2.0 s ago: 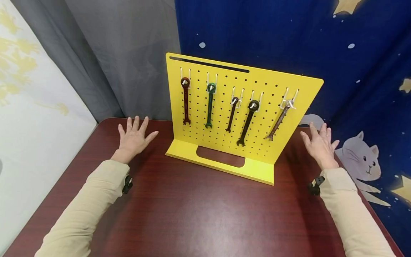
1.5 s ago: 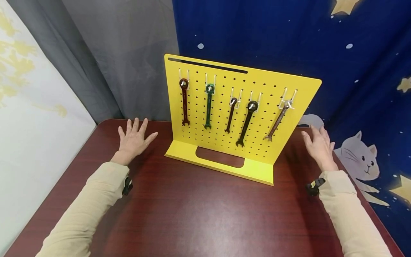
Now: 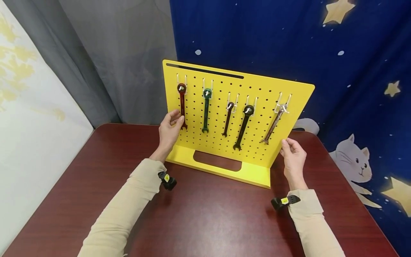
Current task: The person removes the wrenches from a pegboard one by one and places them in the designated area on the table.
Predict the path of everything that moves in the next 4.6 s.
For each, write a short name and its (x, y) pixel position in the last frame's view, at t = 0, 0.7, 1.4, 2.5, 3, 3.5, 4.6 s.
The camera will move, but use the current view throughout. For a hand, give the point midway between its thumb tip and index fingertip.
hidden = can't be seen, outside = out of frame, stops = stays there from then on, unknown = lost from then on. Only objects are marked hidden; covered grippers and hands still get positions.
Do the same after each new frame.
red wrench: (182, 107) (183, 108) (182, 110) (180, 112) (181, 114) (180, 114) (151, 135)
left hand: (176, 113) (180, 113) (179, 113) (178, 114) (178, 116) (177, 118) (147, 135)

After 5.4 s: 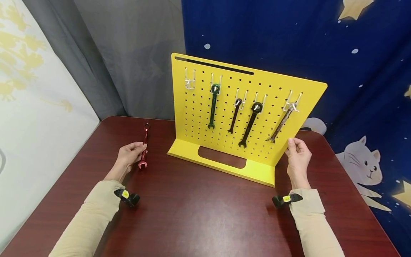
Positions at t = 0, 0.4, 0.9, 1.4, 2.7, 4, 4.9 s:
left hand: (141, 145) (140, 150) (140, 151) (139, 151) (138, 145) (194, 125) (206, 117)

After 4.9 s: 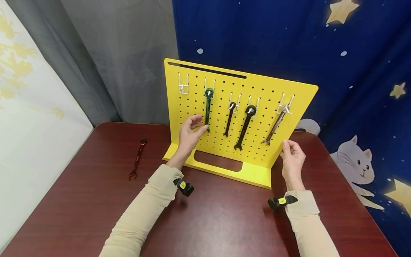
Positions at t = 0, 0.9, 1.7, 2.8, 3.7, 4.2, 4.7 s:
green wrench: (208, 111) (209, 112) (209, 116) (208, 120) (207, 123) (201, 122) (191, 127)
left hand: (201, 121) (207, 121) (205, 122) (204, 127) (204, 130) (199, 128) (188, 131)

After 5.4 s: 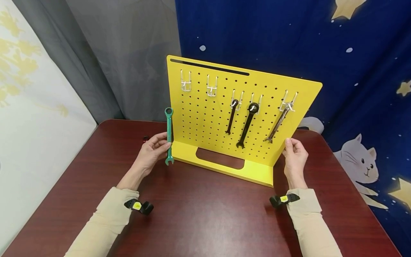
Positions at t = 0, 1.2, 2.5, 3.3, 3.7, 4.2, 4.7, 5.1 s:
green wrench: (170, 136) (139, 147) (130, 154) stops
left hand: (166, 139) (137, 148) (125, 154) (125, 156) stops

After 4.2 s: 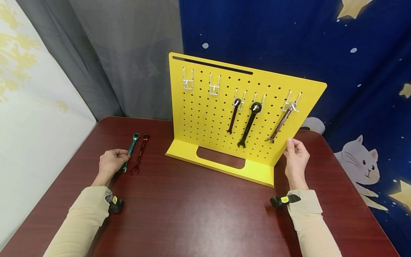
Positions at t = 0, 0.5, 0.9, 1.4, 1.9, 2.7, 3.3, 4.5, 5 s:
left hand: (123, 156) (123, 156) (123, 156) (122, 151) (138, 143) (171, 140) (191, 143) (216, 135) (221, 132)

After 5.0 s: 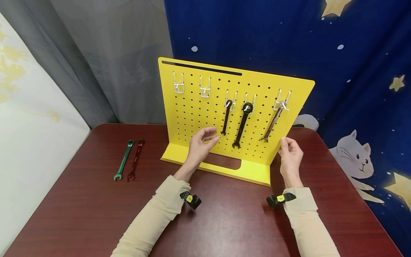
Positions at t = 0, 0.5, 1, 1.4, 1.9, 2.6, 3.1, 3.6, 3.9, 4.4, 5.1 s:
small purple wrench: (226, 118) (226, 118) (226, 118) (226, 118) (228, 118) (228, 120) (228, 123) (227, 125) (225, 126) (224, 130) (221, 129)
left hand: (214, 134) (217, 130) (219, 128) (220, 127) (223, 127) (226, 128) (225, 128) (223, 130) (223, 132) (221, 135) (219, 136)

